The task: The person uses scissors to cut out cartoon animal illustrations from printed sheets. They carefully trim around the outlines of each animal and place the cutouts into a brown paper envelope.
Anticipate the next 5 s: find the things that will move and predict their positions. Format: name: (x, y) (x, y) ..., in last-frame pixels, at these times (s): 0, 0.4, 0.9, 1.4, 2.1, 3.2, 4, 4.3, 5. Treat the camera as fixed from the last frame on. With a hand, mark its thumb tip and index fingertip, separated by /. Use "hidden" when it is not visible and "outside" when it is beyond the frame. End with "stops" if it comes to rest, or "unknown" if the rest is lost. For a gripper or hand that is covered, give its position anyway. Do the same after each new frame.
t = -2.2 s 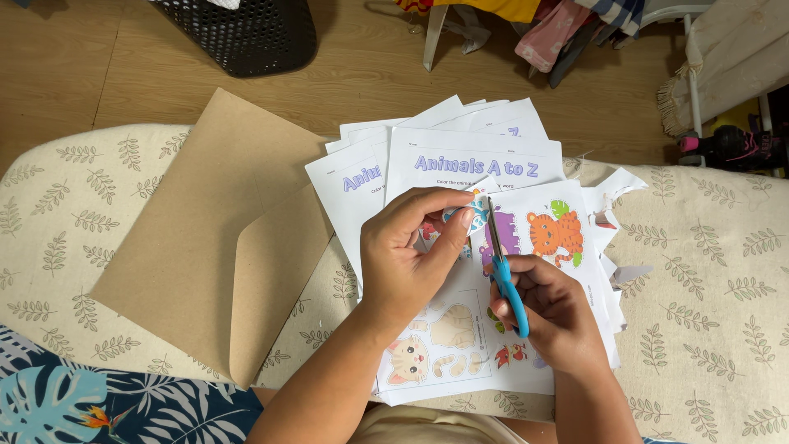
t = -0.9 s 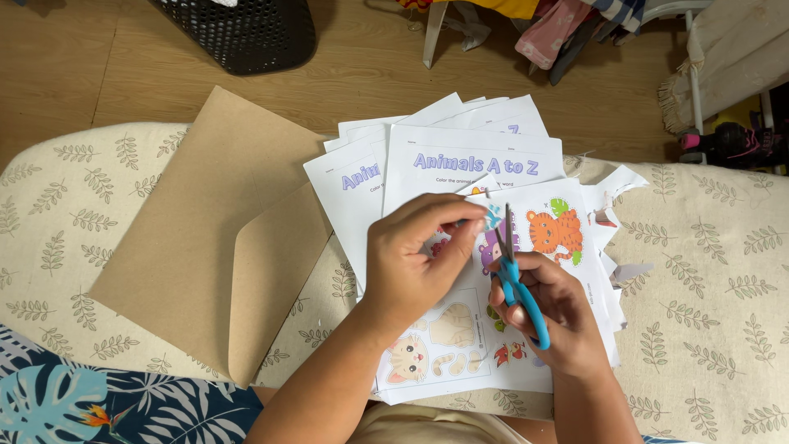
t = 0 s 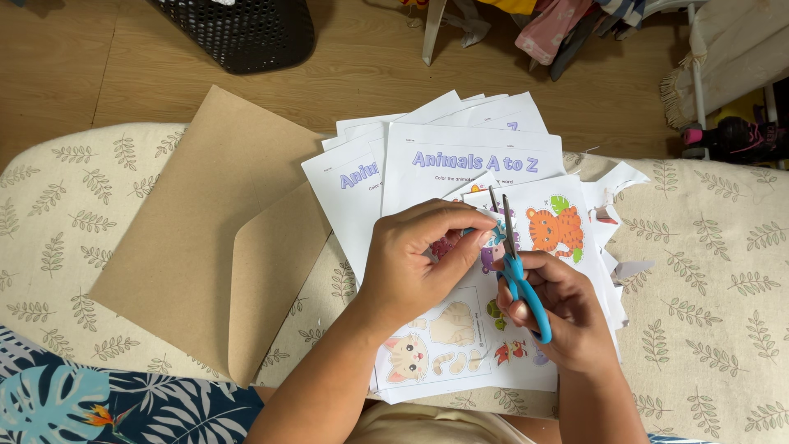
small blue animal cutout: (497, 231) (506, 230) (501, 232) (505, 237) (490, 236) (481, 220) (496, 223) (494, 223) (499, 229)
left hand: (482, 236)/(490, 222) (490, 237)/(494, 225) (485, 233)/(490, 220) (485, 241)/(492, 228) (482, 234)/(478, 206) (482, 230)/(467, 203) (485, 233)/(489, 219) (483, 234)/(486, 220) (489, 242)/(492, 230)

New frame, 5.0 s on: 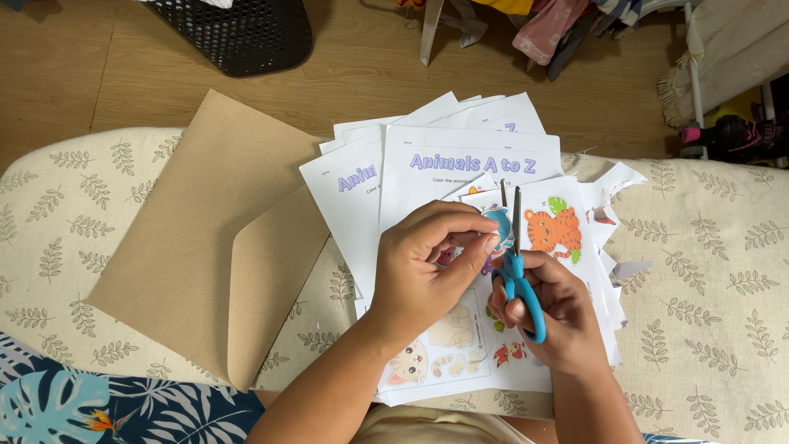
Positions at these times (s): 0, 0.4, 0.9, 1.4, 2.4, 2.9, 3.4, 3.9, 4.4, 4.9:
small blue animal cutout: (498, 228) (493, 228) (496, 229) (505, 240) (509, 244) (501, 242) (490, 236) (488, 230) (497, 239) (497, 241)
left hand: (488, 241)/(492, 229) (480, 238)/(486, 226) (485, 242)/(489, 228) (494, 251)/(496, 238) (496, 260)/(498, 247) (491, 250)/(492, 242) (474, 242)/(483, 228) (471, 235)/(481, 224) (483, 244)/(491, 229) (483, 248)/(491, 235)

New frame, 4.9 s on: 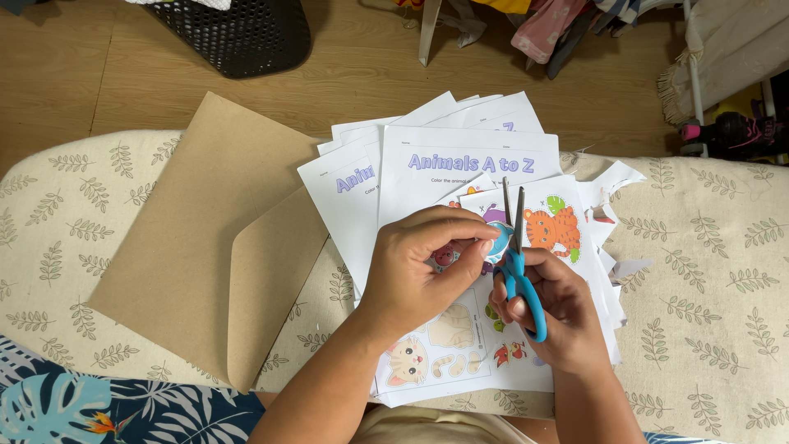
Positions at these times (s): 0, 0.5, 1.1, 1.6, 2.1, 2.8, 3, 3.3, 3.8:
blue-handled scissors: (514, 264) (507, 268) (503, 268) (500, 267) (505, 269) (499, 263) (497, 265) (519, 293) (519, 293)
small blue animal cutout: (498, 239) (486, 237) (480, 232) (479, 233) (481, 236) (448, 237) (431, 249) (393, 292) (233, 305)
brown paper envelope: (212, 238) (212, 238) (212, 238) (212, 238) (212, 238) (212, 238) (212, 238) (212, 238) (227, 245)
left hand: (483, 246)/(492, 233) (472, 241)/(486, 226) (471, 235)/(475, 215) (469, 233)/(473, 215) (471, 236)/(478, 220) (435, 231)/(443, 219) (416, 256)/(423, 240) (382, 304)/(377, 287) (246, 340)/(208, 305)
right hand: (512, 303)/(505, 264) (506, 308)/(500, 266) (500, 308)/(492, 272) (497, 309)/(491, 272) (504, 312)/(498, 280) (521, 301)/(513, 275) (524, 296)/(499, 268) (408, 286)/(409, 271) (248, 304)/(250, 295)

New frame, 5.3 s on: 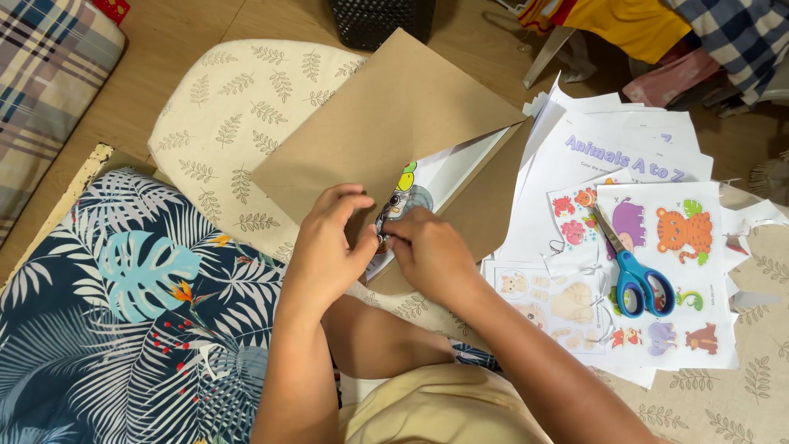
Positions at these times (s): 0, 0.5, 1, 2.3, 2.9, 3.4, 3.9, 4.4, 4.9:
blue-handled scissors: (627, 264) (627, 264) (621, 256) (644, 191) (626, 217) stops
brown paper envelope: (392, 158) (384, 154) (354, 150) stops
sea animal sheet with starfish, clownfish and crab: (573, 216) (573, 216) (580, 201) (576, 102) (578, 101) (618, 99) (623, 128) (643, 127) (621, 144)
left hand: (371, 228)/(368, 200) (380, 236)/(379, 223) (606, 245)/(614, 219) (615, 99)/(605, 89) (627, 90)/(570, 36) (653, 119)/(665, 39) (665, 135)/(684, 57) (671, 136)/(688, 59) (668, 154)/(694, 77)
right hand: (391, 241)/(382, 226) (411, 234)/(411, 225) (648, 283)/(653, 253) (662, 204)/(641, 189) (624, 233)/(622, 206) (634, 239)/(615, 216) (636, 233)/(620, 214) (628, 237)/(618, 219) (637, 233)/(620, 220)

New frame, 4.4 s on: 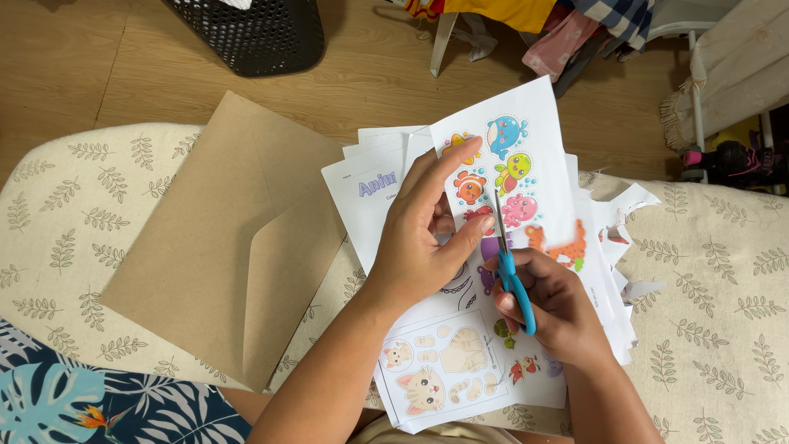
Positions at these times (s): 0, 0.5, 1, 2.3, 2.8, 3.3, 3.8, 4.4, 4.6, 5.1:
blue-handled scissors: (507, 263) (513, 262) (519, 258) (532, 258) (536, 256) (547, 257) (568, 253) (561, 269) (547, 271) (615, 286)
sea animal sheet with starfish, clownfish and crab: (499, 170) (487, 188) (516, 180) (496, 194) (501, 196) (509, 209) (521, 214) (511, 252) (494, 251) (485, 194)
left hand: (488, 217)/(480, 139) (496, 229)/(497, 151) (503, 232)/(501, 155) (492, 217)/(487, 152) (496, 218)/(495, 153) (503, 232)/(505, 161) (510, 240)/(513, 178) (503, 268)/(510, 223) (494, 259)/(494, 220) (502, 223)/(483, 164)
right hand: (498, 298)/(492, 273) (504, 294)/(495, 273) (503, 290)/(494, 270) (508, 284)/(513, 243) (514, 280)/(517, 239) (524, 285)/(512, 244) (525, 279)/(523, 252) (521, 272)/(515, 267) (509, 272)/(506, 268) (579, 248)/(543, 248)

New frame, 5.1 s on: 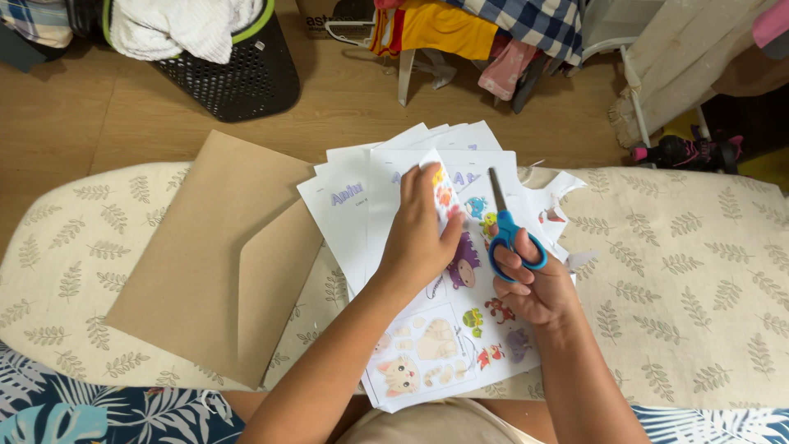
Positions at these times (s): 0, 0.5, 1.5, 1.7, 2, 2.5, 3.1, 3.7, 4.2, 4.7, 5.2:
blue-handled scissors: (507, 224) (561, 258) (585, 287) (585, 287) (585, 287) (586, 268) (471, 279) (421, 284) (422, 281) (434, 282) (428, 277)
sea animal sheet with starfish, clownfish and crab: (443, 191) (456, 198) (446, 189) (433, 185) (439, 184) (452, 220) (443, 216) (429, 202) (456, 225) stops
paper strip with whale, turtle and octopus: (485, 218) (485, 218) (556, 202) (560, 230) (555, 245) hidden hidden hidden hidden hidden hidden
left hand: (459, 214)/(437, 166) (478, 252)/(443, 169) (459, 262)/(435, 169) (448, 255)/(418, 162) (460, 251)/(427, 161) (444, 216)/(439, 185) (441, 218)/(441, 182) (437, 219)/(417, 191) (454, 227)/(446, 212) (449, 229)/(440, 223) (457, 235)/(445, 231)
right hand: (528, 231)/(500, 235) (549, 266)/(557, 248) (576, 222)/(582, 207) (590, 246)/(597, 226) (555, 256)/(554, 240) (588, 288)/(607, 252) (497, 298)/(490, 262) (450, 305)/(449, 275) (455, 299)/(458, 265) (464, 299)/(466, 265) (465, 298)/(463, 263)

